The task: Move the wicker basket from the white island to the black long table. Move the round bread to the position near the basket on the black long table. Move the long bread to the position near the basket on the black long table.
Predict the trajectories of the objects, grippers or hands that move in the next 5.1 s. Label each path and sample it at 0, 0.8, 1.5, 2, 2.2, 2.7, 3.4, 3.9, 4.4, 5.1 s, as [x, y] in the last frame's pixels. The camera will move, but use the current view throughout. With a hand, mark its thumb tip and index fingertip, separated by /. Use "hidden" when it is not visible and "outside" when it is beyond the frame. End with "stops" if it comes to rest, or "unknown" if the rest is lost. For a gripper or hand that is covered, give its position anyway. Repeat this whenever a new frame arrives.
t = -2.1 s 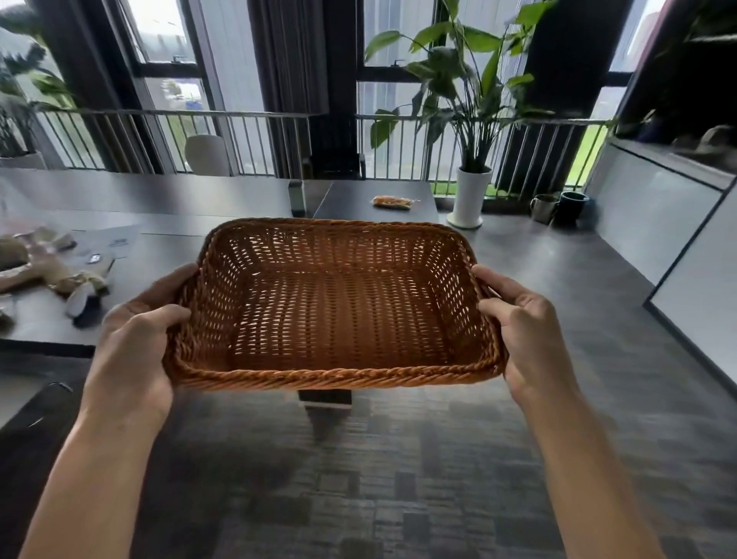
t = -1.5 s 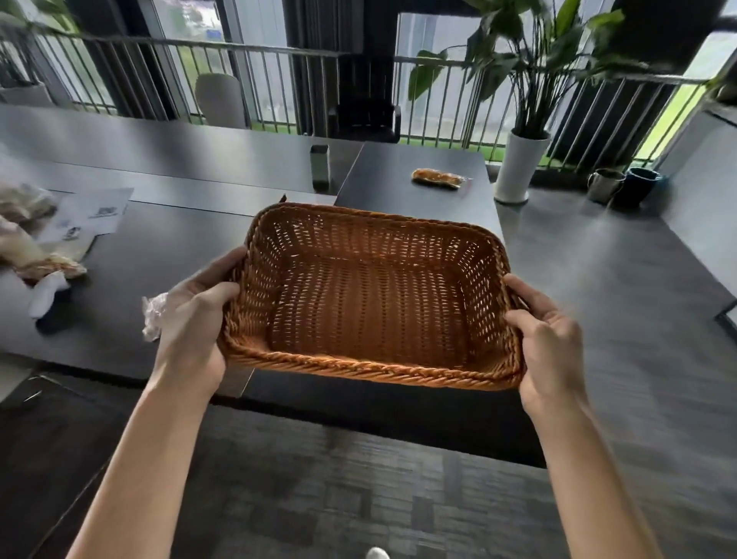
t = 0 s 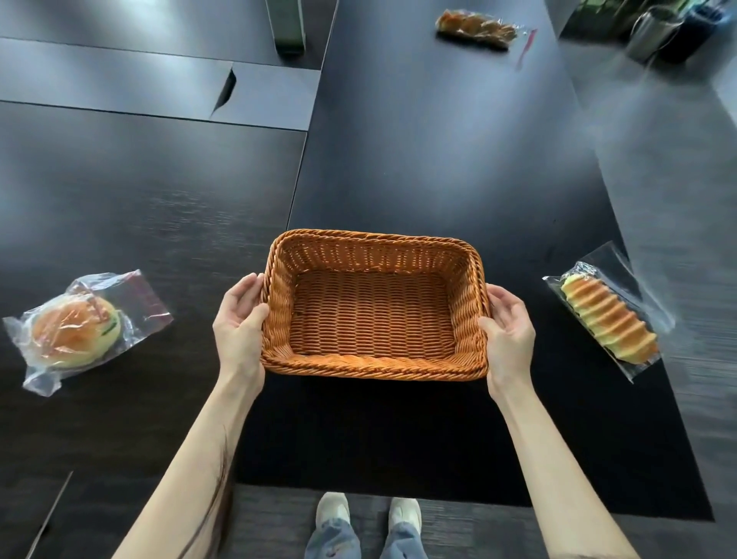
round bun in plastic wrap: [76, 330] [76, 330] [76, 330] [69, 328] [71, 328] [92, 332] [273, 468] [318, 454] [329, 545] [329, 545]
left hand: [264, 300]/[255, 273] [144, 310]/[131, 280] outside [4, 338]/[9, 318] [32, 335]/[43, 317] [66, 337]/[76, 309] [251, 457]/[255, 420] [292, 435]/[292, 403] [326, 365]/[333, 331] [597, 254]/[593, 241]
right hand: [479, 313]/[487, 288] [442, 243]/[444, 206] [88, 228]/[97, 199] [103, 293]/[124, 271] [91, 307]/[111, 286] [127, 319]/[152, 293] [314, 452]/[323, 420] [351, 438]/[362, 408] [633, 434]/[639, 393] [708, 365]/[694, 361]

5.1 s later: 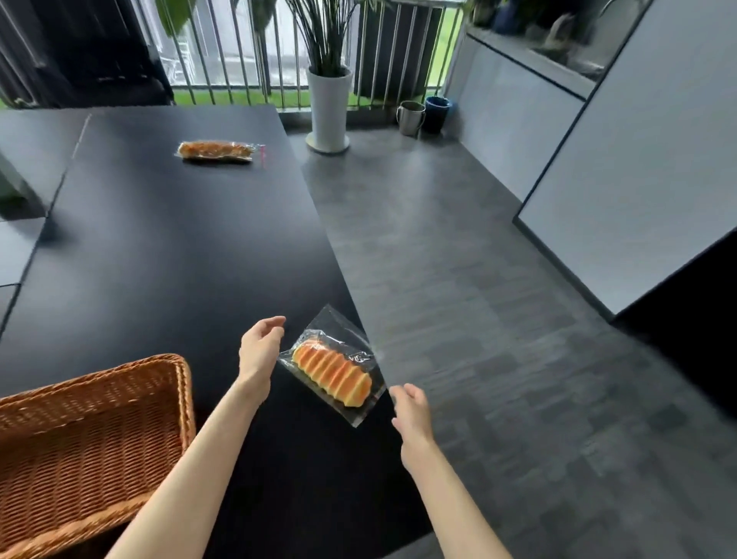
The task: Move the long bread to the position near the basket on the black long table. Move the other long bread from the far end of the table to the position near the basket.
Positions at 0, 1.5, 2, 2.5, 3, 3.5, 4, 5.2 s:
ridged long bread in plastic wrap: [332, 372] outside outside outside stops
left hand: [279, 330]/[284, 317] outside outside outside [551, 113]/[615, 47] [510, 48]/[535, 17] [462, 35]/[462, 17] [276, 31]/[266, 14]
right hand: [387, 391]/[394, 387] [155, 548]/[166, 532] outside/[220, 535] [560, 543]/[552, 482] outside [725, 37]/[731, 14] [539, 5]/outside outside

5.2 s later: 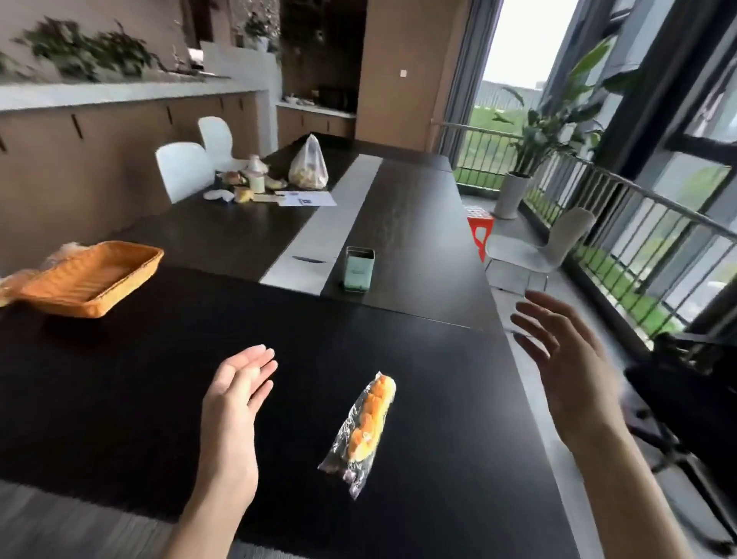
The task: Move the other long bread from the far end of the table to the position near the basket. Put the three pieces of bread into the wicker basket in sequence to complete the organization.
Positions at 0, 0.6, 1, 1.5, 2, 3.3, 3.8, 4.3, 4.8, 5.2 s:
braided long bread in plastic wrap: [372, 417] [372, 417] [374, 413] [350, 385] [182, 385] outside outside outside [6, 222] [45, 256]
left hand: [252, 366]/[272, 345] [341, 459]/[330, 452] [356, 454]/[336, 450] [315, 413]/[300, 397] [37, 450]/[4, 423] outside outside outside [29, 192]/[55, 193] [62, 227]/[79, 233]
right hand: [534, 313]/[524, 296] [420, 337]/[409, 332] [390, 368]/[381, 364] [377, 348]/[369, 345] [263, 324]/[243, 318] outside outside outside outside [6, 261]/[16, 269]

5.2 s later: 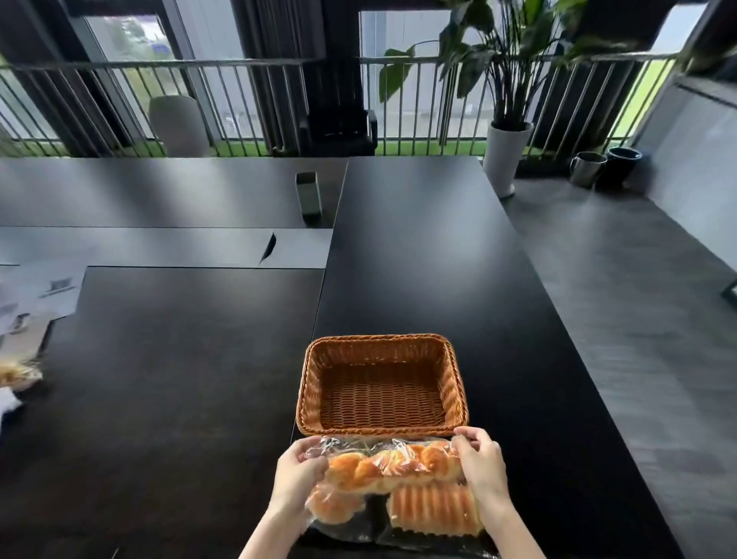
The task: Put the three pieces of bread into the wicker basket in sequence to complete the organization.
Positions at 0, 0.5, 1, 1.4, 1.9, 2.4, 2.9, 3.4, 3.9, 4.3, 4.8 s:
round bun in plastic wrap: [336, 504] [336, 504] [336, 504] [336, 504] [336, 504] [335, 487] [297, 440] [343, 397] [342, 396] [337, 393] [337, 393]
braided long bread in plastic wrap: [389, 464] [371, 372] [370, 378] [378, 375] stops
left hand: [326, 474]/[327, 445] [326, 355]/[323, 347] [329, 359]/[326, 350] [339, 360]/[330, 338] [276, 423]/[284, 417] [320, 481]/[318, 474] [276, 437]/[272, 428] [326, 382]/[323, 378] [320, 370]/[306, 355] [358, 414]/[367, 405] [397, 497]/[387, 480]
right hand: [456, 433]/[451, 428] [417, 344]/[416, 345] [407, 358]/[414, 355] [405, 355]/[416, 344] [387, 421]/[378, 420] [349, 487]/[367, 473] [325, 428]/[333, 418] [362, 383]/[366, 373] [371, 375]/[381, 370] [497, 433]/[497, 420] [471, 489]/[473, 483]

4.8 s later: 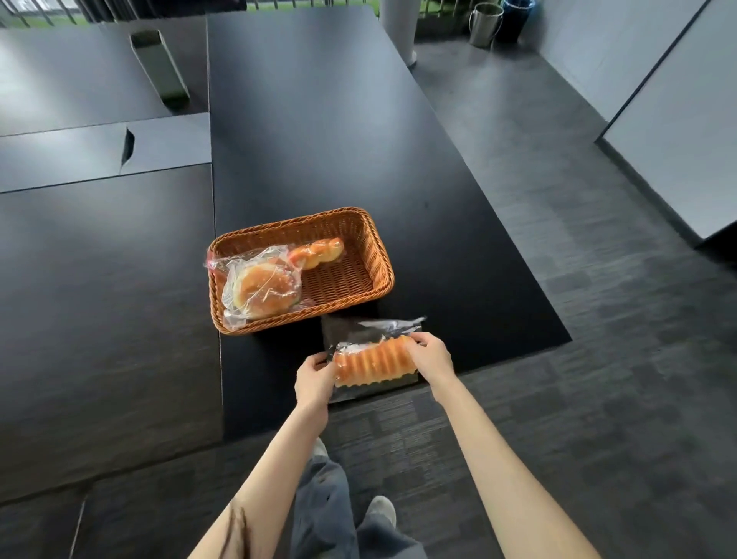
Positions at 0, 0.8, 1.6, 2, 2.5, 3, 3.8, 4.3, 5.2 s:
ridged long bread in plastic wrap: [374, 361] [331, 251] [331, 279] stops
left hand: [340, 364]/[329, 354] [294, 252]/[290, 239] [310, 268]/[309, 277] [198, 213]/[213, 206] [220, 282]/[227, 273] [216, 286]/[214, 279] [214, 284]/[212, 277] [214, 281]/[213, 277] [204, 269]/[187, 265]
right hand: [406, 337]/[408, 333] [368, 230]/[374, 227] [353, 259]/[365, 257] [368, 209]/[380, 193] [375, 238]/[376, 229] [374, 238]/[376, 227] [374, 238]/[376, 227] [373, 238]/[376, 227] [373, 225]/[381, 214]

